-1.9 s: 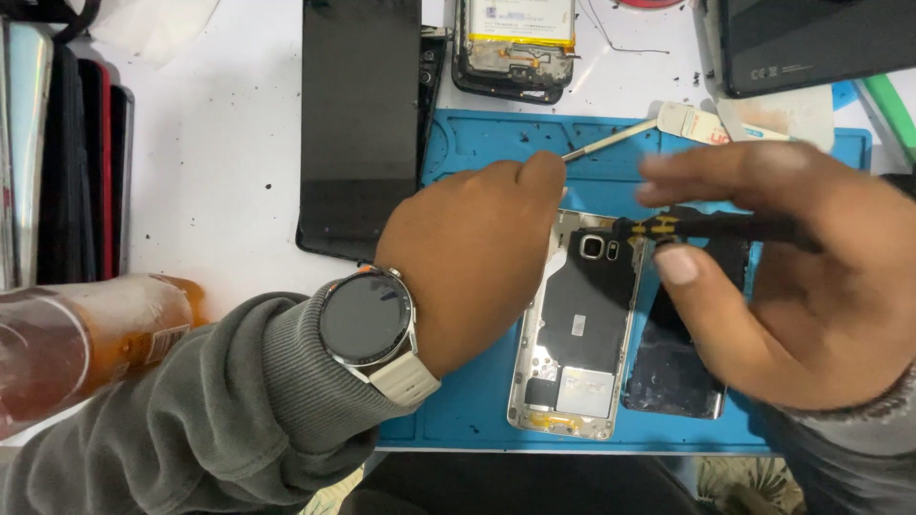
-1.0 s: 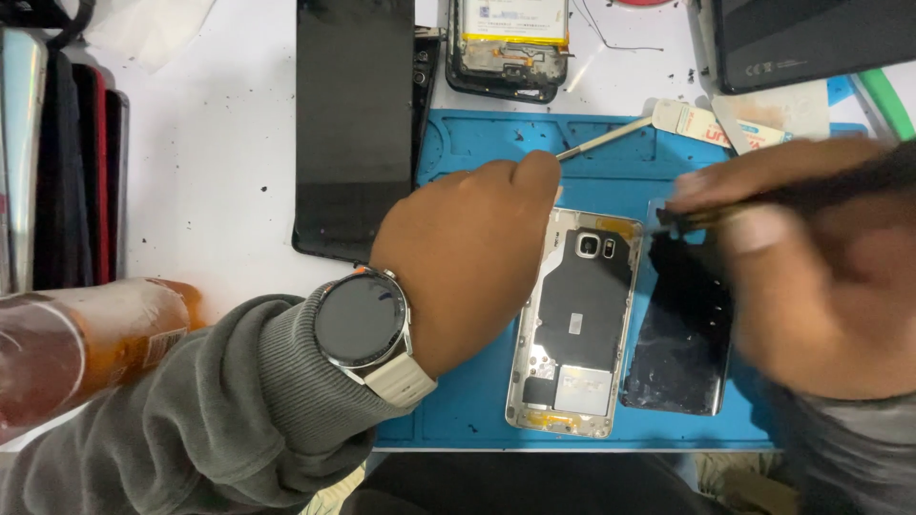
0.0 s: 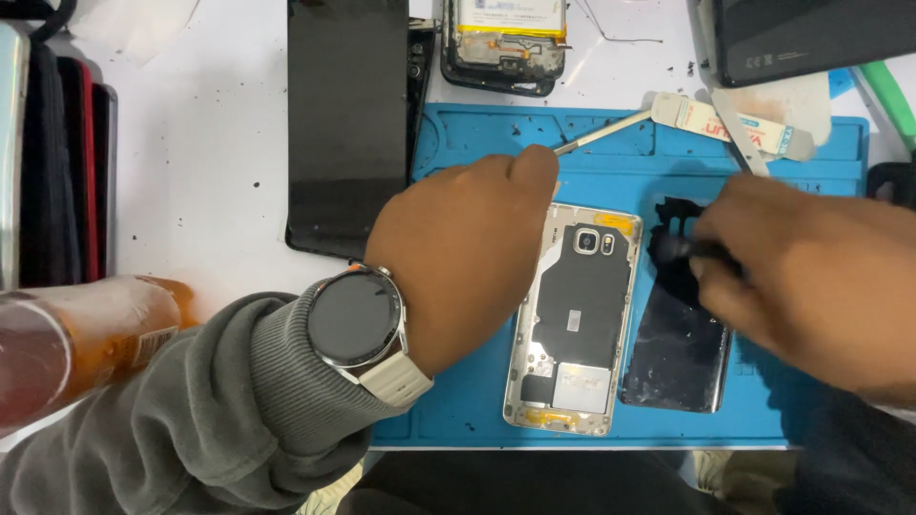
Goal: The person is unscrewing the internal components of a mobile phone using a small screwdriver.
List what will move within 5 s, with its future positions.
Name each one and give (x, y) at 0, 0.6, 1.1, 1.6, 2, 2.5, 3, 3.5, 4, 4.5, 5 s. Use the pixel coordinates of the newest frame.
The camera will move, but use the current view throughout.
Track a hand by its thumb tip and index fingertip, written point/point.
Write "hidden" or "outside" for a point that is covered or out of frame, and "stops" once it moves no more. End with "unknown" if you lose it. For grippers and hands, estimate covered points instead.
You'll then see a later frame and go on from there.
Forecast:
black and yellow precision screwdriver: (687, 249) (641, 251) (623, 215) (563, 260) (556, 282) (725, 235) (722, 188) (703, 197) (695, 214) (688, 236) (652, 267)
left hand: (484, 211)/(512, 222) (509, 206)/(525, 209) (508, 205)/(522, 211) (506, 210)/(522, 210) (507, 207)/(520, 213) (498, 206)/(518, 211) (505, 206)/(521, 212) (518, 201)/(525, 206) (507, 209)/(521, 211) (508, 204)/(526, 206) (518, 210)/(525, 200)
right hand: (704, 272)/(713, 253) (634, 271)/(631, 235) (623, 237)/(633, 208) (576, 261)/(556, 247) (579, 270)/(551, 258) (680, 241)/(641, 186) (668, 201)/(641, 239) (661, 204)/(834, 55) (662, 237)/(828, 103) (650, 272)/(751, 143) (646, 315)/(706, 208)

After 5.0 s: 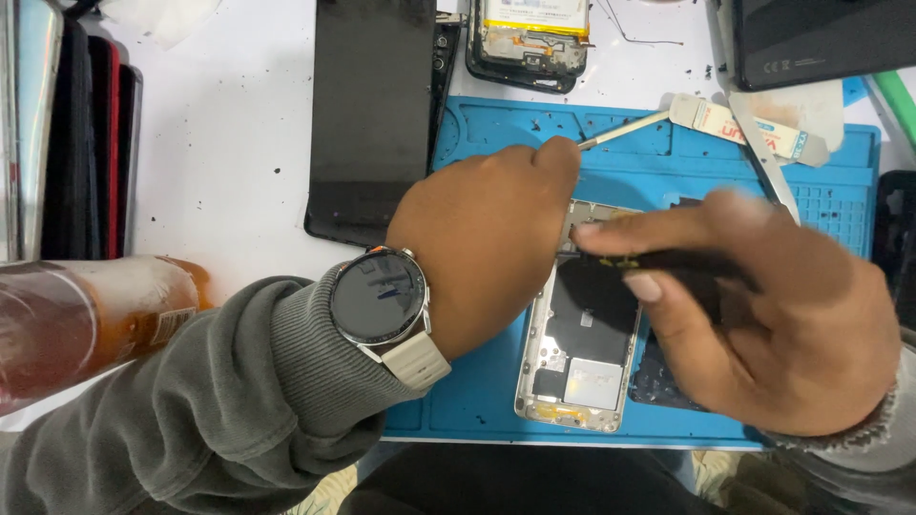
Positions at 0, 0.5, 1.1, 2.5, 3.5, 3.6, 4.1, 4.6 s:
black and yellow precision screwdriver: (670, 262) (669, 264) (665, 271) (669, 275) (778, 214) (832, 208) (722, 314) (676, 339)
left hand: (533, 208)/(540, 198) (532, 208)/(543, 199) (525, 205)/(543, 197) (522, 200)/(539, 204) (536, 187)/(529, 211) (522, 194)/(522, 219) (547, 191)/(523, 219) (541, 192)/(519, 222)
right hand: (659, 312)/(730, 202) (656, 310)/(705, 209) (644, 309)/(696, 221) (644, 292)/(629, 247) (722, 229)/(876, 76) (733, 270)/(739, 163) (717, 336)/(710, 315) (703, 362)/(699, 355)

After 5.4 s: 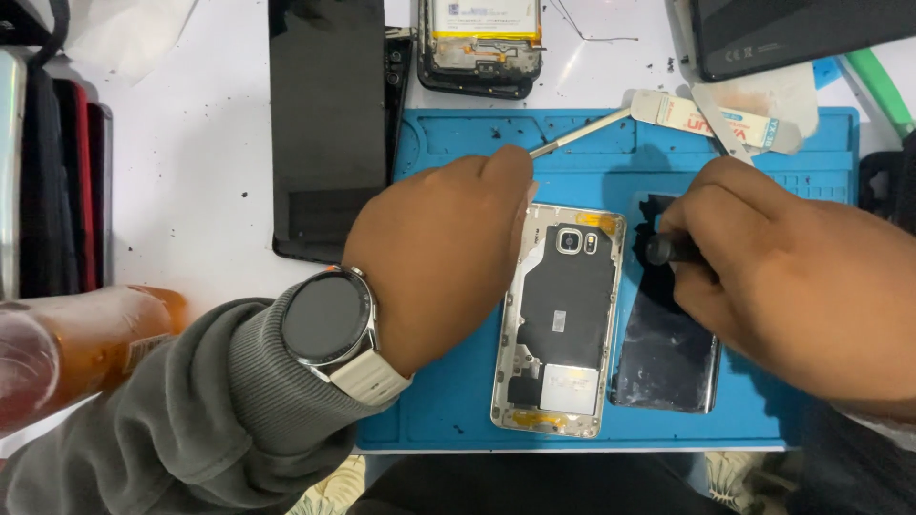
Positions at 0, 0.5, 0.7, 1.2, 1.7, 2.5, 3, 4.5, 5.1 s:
black and yellow precision screwdriver: (667, 249) (654, 235) (646, 235) (628, 236) (640, 243) (676, 226) (681, 215) (685, 193) (678, 195)
opened gold-framed phone without back cover: (558, 320) (559, 318) (563, 321) (572, 328) (577, 331) (573, 330) stops
left hand: (516, 188)/(494, 224) (539, 215)/(511, 227) (536, 213)/(513, 230) (541, 217)/(515, 251) (589, 230)/(578, 236) (596, 226)/(582, 242) (562, 201)/(550, 210) (521, 223)/(516, 246) (533, 227)/(519, 249)
right hand: (693, 267)/(687, 224) (675, 254)/(667, 210) (663, 253)/(654, 214) (653, 239)/(634, 219) (620, 238)/(622, 218) (616, 225)/(648, 211) (607, 223)/(652, 184) (643, 195)/(657, 158) (636, 206)/(651, 161)

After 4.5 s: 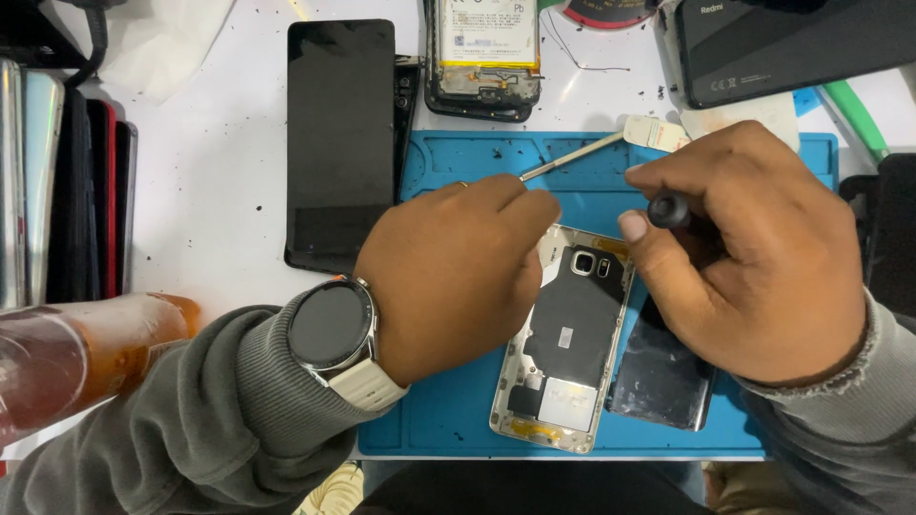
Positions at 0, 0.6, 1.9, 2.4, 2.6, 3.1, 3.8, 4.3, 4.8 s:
black and yellow precision screwdriver: (670, 213) (663, 215) (679, 234) (665, 249) (649, 264) (637, 251) (615, 242) (579, 234) (590, 237)
left hand: (518, 239)/(513, 261) (529, 242)/(516, 263) (530, 244)/(517, 252) (528, 244)/(515, 253) (530, 251)/(520, 250) (529, 253)/(521, 245) (532, 251)/(523, 244) (526, 246)/(517, 248) (535, 247)/(525, 235)
right hand: (632, 214)/(644, 180) (625, 224)/(639, 183) (670, 250)/(710, 174) (653, 272)/(672, 197) (636, 281)/(660, 199) (614, 266)/(614, 187) (622, 262)/(608, 182) (574, 256)/(582, 199) (583, 257)/(571, 183)

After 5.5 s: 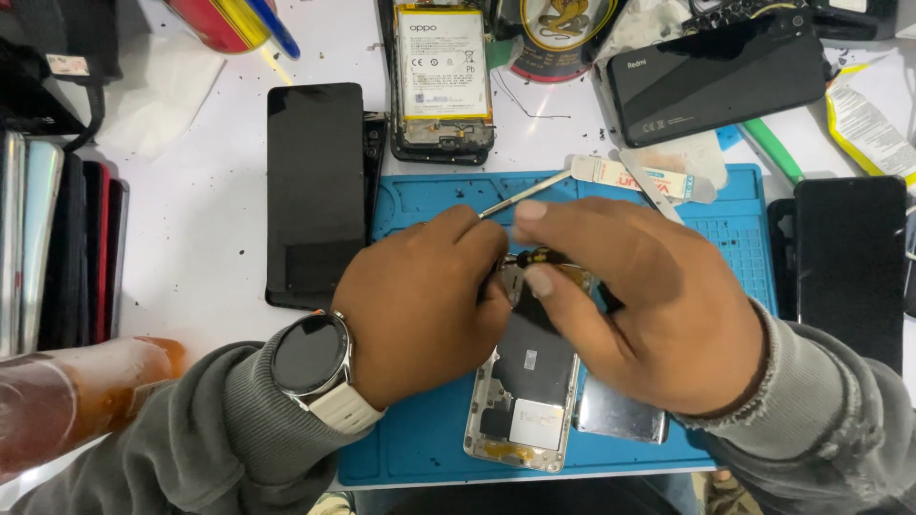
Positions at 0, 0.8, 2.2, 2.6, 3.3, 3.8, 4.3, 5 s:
black and yellow precision screwdriver: (547, 257) (548, 263) (733, 135) (731, 136) (692, 293) (676, 321) (673, 314) (677, 323)
left hand: (495, 273)/(480, 277) (499, 275)/(486, 270) (481, 240)/(465, 146) (484, 237)/(466, 147) (495, 252)/(499, 189) (507, 262)/(511, 238) (514, 278)/(507, 274) (537, 352)/(525, 275)
right hand: (543, 277)/(531, 213) (553, 285)/(539, 222) (721, 115)/(684, 137) (733, 103)/(686, 128) (661, 310)/(660, 299) (666, 336)/(670, 333) (662, 339)/(664, 321) (677, 340)/(667, 332)

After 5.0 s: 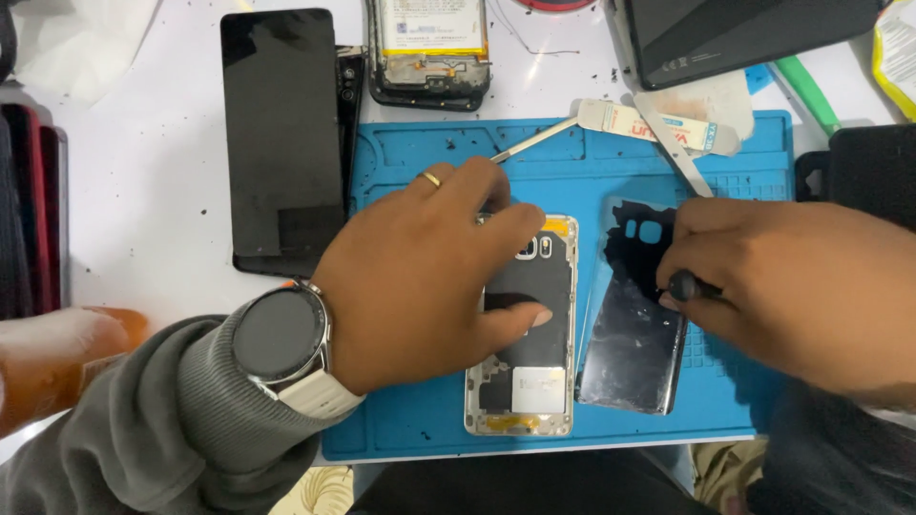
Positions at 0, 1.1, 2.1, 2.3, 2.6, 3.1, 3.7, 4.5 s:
black and yellow precision screwdriver: (687, 286) (656, 304) (604, 300) (617, 304) (638, 315) (639, 308) (610, 304) (630, 314)
left hand: (536, 317)/(524, 233) (541, 303)/(521, 222) (539, 304)/(518, 228) (543, 304)/(521, 225) (543, 304)/(518, 229) (544, 307)/(523, 225) (543, 305)/(523, 225) (537, 304)/(507, 221)
right hand: (686, 304)/(675, 296) (670, 317)/(673, 292) (609, 314)/(591, 277) (622, 316)/(597, 289) (661, 300)/(591, 292) (655, 301)/(587, 276) (628, 307)/(595, 282) (606, 310)/(590, 290)

